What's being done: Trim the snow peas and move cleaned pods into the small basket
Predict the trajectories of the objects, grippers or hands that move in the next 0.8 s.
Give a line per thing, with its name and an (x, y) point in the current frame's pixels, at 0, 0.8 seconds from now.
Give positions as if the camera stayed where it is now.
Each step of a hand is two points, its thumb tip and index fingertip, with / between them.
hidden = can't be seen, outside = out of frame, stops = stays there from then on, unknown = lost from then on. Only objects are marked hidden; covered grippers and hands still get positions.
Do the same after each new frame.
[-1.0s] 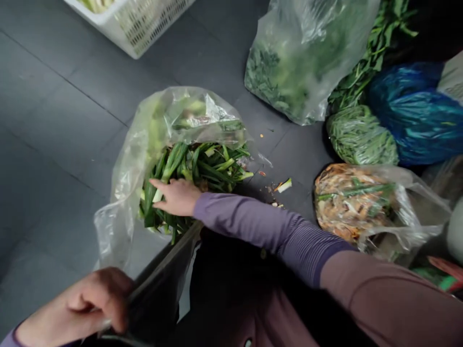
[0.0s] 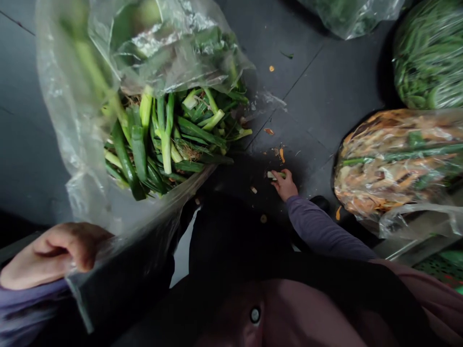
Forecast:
large clear bag of scallion trimmings: (145, 116) (125, 123)
handful of vegetable scraps: (274, 176) (226, 184)
left hand: (80, 261)/(84, 266) (57, 289)/(78, 296)
right hand: (275, 182)/(275, 171) (226, 182)/(222, 176)

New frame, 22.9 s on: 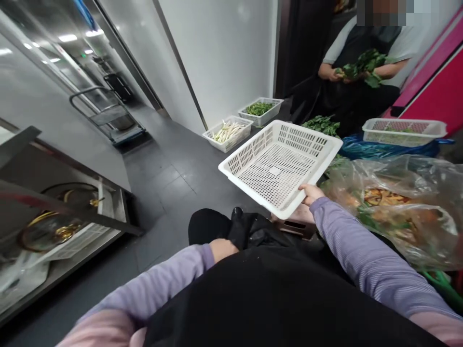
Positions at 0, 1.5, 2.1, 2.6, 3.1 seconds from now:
empty white perforated basket: (279, 166) (255, 176) stops
tied clear bag of snow peas: hidden (332, 159) (336, 162) (336, 163) (308, 157)
left hand: (238, 259)/(232, 261) (310, 177)/(309, 175) stops
right hand: (295, 187)/(296, 180) (340, 161)/(343, 161) (340, 160)/(346, 157) (334, 167)/(341, 169) (313, 154)/(319, 158)

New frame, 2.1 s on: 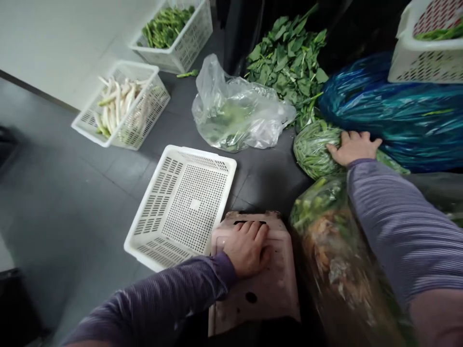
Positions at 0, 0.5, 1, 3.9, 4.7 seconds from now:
tied clear bag of snow peas: (320, 149) (319, 153) (262, 176) hidden outside
right hand: (328, 146)/(339, 136) (317, 164)/(329, 165) (271, 174)/(287, 174) unknown

